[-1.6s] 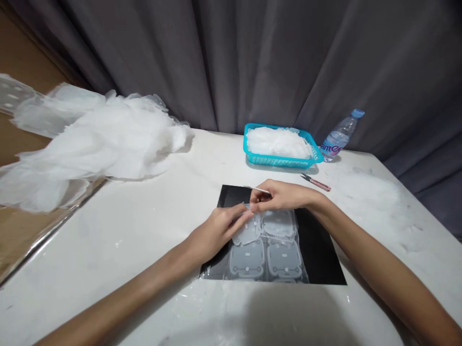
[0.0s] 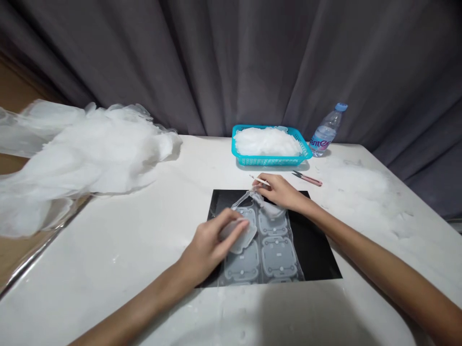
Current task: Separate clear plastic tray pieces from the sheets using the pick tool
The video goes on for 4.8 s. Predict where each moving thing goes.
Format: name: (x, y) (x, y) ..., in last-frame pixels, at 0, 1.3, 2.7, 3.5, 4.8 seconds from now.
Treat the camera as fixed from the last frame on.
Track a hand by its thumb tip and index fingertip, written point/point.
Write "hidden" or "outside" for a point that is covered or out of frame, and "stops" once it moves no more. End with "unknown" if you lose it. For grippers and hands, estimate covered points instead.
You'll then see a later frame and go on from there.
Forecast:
white pick tool: (260, 181) (267, 189) (315, 216) (309, 225) (314, 230)
clear plastic tray piece: (240, 234) (240, 214) hidden hidden hidden
clear plastic tray piece: (273, 222) (273, 222) (270, 210) (272, 206) (272, 206)
clear plastic tray piece: (278, 257) (278, 257) (275, 243) stops
left hand: (245, 226)/(245, 227) (232, 203)/(233, 209) (268, 235)/(273, 213) (278, 236)/(272, 211) (278, 237)/(274, 210)
right hand: (257, 189)/(256, 190) (255, 202)/(256, 198) (289, 214)/(288, 221) (285, 225)/(281, 226) (292, 227)/(282, 228)

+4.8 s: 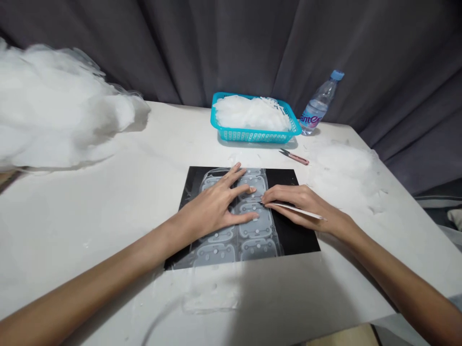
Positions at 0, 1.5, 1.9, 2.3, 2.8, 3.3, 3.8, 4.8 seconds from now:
white pick tool: (294, 210) (291, 164) (300, 182) (267, 174) (255, 165) (254, 171) (244, 182) (259, 178)
clear plastic tray piece: (252, 186) (255, 162) (245, 177) (239, 187) (239, 192) (237, 198) (236, 191) (229, 190)
left hand: (257, 218)/(254, 191) (256, 218)/(244, 163) (237, 158)/(236, 185) (244, 182)/(238, 189) (242, 186)/(239, 189) (242, 187)/(238, 193) (238, 195)/(235, 204) (247, 185)/(231, 172)
right hand: (271, 207)/(261, 209) (274, 156)/(266, 158) (264, 183)/(251, 185) (259, 165)/(256, 171) (236, 176)/(243, 180) (237, 182)/(239, 185) (241, 168)/(237, 171) (256, 182)/(252, 175)

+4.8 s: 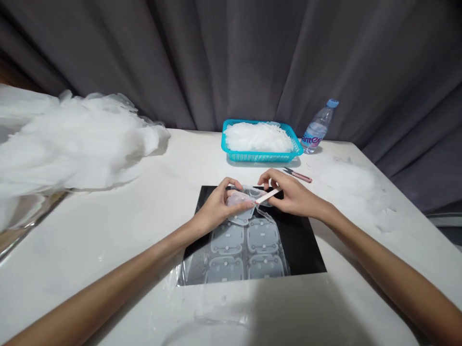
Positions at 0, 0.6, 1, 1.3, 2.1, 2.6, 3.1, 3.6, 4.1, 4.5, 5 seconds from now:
white pick tool: (267, 196) (285, 202) (269, 205) (265, 200) (267, 190) (267, 192) (263, 199) (280, 215) (284, 220) (341, 155) (345, 144)
clear plastic tray piece: (240, 208) (242, 210) (242, 210) (242, 210) (245, 212) (245, 211) (248, 216) (248, 213) (251, 216) hidden hidden
left hand: (256, 203)/(241, 190) (255, 203)/(240, 194) (255, 205)/(239, 194) (256, 205)/(239, 193) (257, 211)/(245, 199) (257, 208)/(243, 198) (260, 214)/(247, 203) (254, 218)/(246, 211) (250, 224)/(247, 219) (241, 224)/(238, 206) (233, 235)/(241, 208)
right hand: (264, 200)/(260, 193) (270, 207)/(277, 206) (259, 210)/(259, 215) (262, 205)/(259, 205) (253, 202)/(254, 205) (255, 199)/(261, 205) (266, 194)/(263, 195) (263, 218)/(266, 210) (261, 220)/(266, 219) (320, 162)/(325, 162) (329, 140)/(324, 156)

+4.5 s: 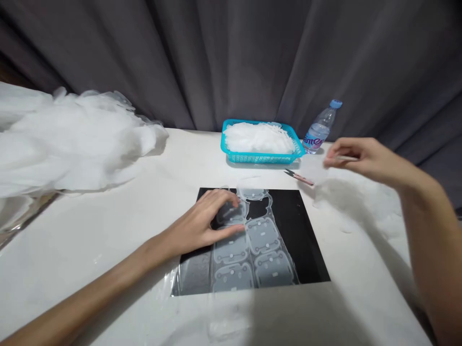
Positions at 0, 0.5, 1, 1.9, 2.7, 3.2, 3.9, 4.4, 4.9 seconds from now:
white pick tool: (346, 158) (350, 146) (268, 225) (265, 228) (272, 224) (265, 242) (272, 183) (258, 238) (256, 226)
clear plastic tray piece: (232, 210) (232, 210) (232, 210) (232, 210) (232, 210) (232, 210) (240, 186) (223, 217) (224, 209)
left hand: (241, 230)/(238, 210) (232, 241)/(241, 212) (233, 241)/(240, 211) (232, 241)/(239, 212) (233, 242)/(239, 210) (232, 237)/(236, 200) (229, 231)/(228, 188) (226, 204)/(228, 223) (226, 204)/(229, 211)
right hand: (324, 165)/(328, 165) (334, 142)/(327, 159) (242, 228)/(241, 230) (242, 230)/(236, 232) (246, 228)/(243, 229) (239, 230)/(232, 223) (245, 182)/(247, 191) (231, 231)/(218, 230) (244, 212)/(244, 215)

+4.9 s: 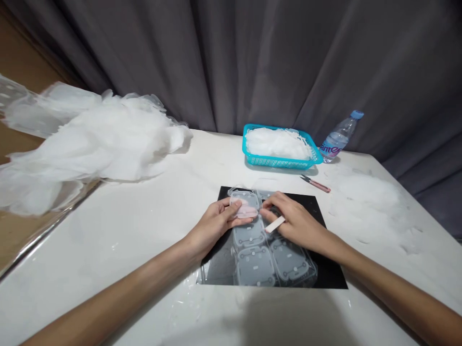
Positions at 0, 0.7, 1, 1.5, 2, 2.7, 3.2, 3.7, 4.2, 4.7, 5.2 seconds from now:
white pick tool: (275, 224) (260, 227) (276, 219) (280, 218) (276, 211) (322, 232) (319, 234) (315, 235) (325, 238) (320, 236) (307, 245)
clear plastic sheet of tray pieces: (269, 245) (270, 244) (270, 243) (267, 241) (261, 231) (266, 237) stops
clear plastic tray piece: (245, 205) (245, 204) (247, 205) (246, 200) (249, 191) (253, 189) stops
left hand: (249, 200)/(251, 207) (260, 211)/(256, 211) (260, 211)/(255, 209) (252, 203)/(239, 209) (240, 192)/(224, 192) (279, 243)/(278, 219) (278, 245)/(275, 214) (279, 245)/(275, 214) (277, 245)/(275, 214) (276, 244)/(274, 214) (276, 229)/(272, 212)
right hand: (264, 210)/(264, 212) (261, 211)/(262, 212) (263, 214)/(265, 218) (271, 211)/(276, 211) (269, 200)/(275, 200) (292, 228)/(289, 228) (289, 232)/(286, 232) (289, 232)/(283, 232) (300, 232)/(289, 233) (295, 233)/(287, 233) (282, 233)/(271, 224)

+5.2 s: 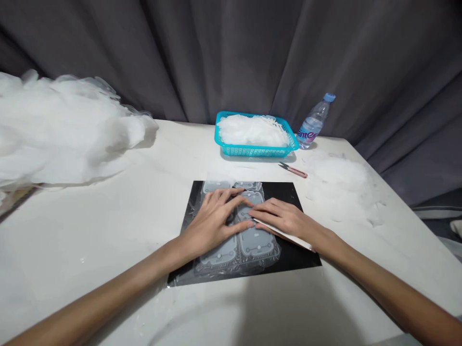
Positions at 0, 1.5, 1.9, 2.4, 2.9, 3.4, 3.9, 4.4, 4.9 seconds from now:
white pick tool: (283, 235) (281, 215) (279, 214) (279, 206) (281, 210) (277, 214) (272, 213) (272, 196) (258, 197)
clear plastic sheet of tray pieces: (238, 232) (238, 232) (238, 232) (238, 232) (238, 232) (238, 232) (248, 242) (256, 238) (252, 240)
clear plastic tray piece: (250, 203) (246, 204) (246, 204) (248, 203) (247, 206) (241, 204) (244, 211) (243, 214) (239, 223)
left hand: (252, 223)/(250, 205) (249, 199)/(242, 208) (246, 198)/(239, 209) (249, 200)/(243, 211) (256, 206)/(249, 206) (254, 206)/(247, 203) (263, 214)/(255, 214) (261, 219)/(251, 209) (257, 219)/(255, 212)
right hand: (258, 226)/(247, 218) (265, 201)/(260, 208) (258, 212)/(258, 211) (259, 207)/(262, 211) (260, 210)/(260, 216) (258, 210)/(256, 218) (264, 204)/(261, 207) (257, 202)/(258, 209) (252, 204)/(253, 211)

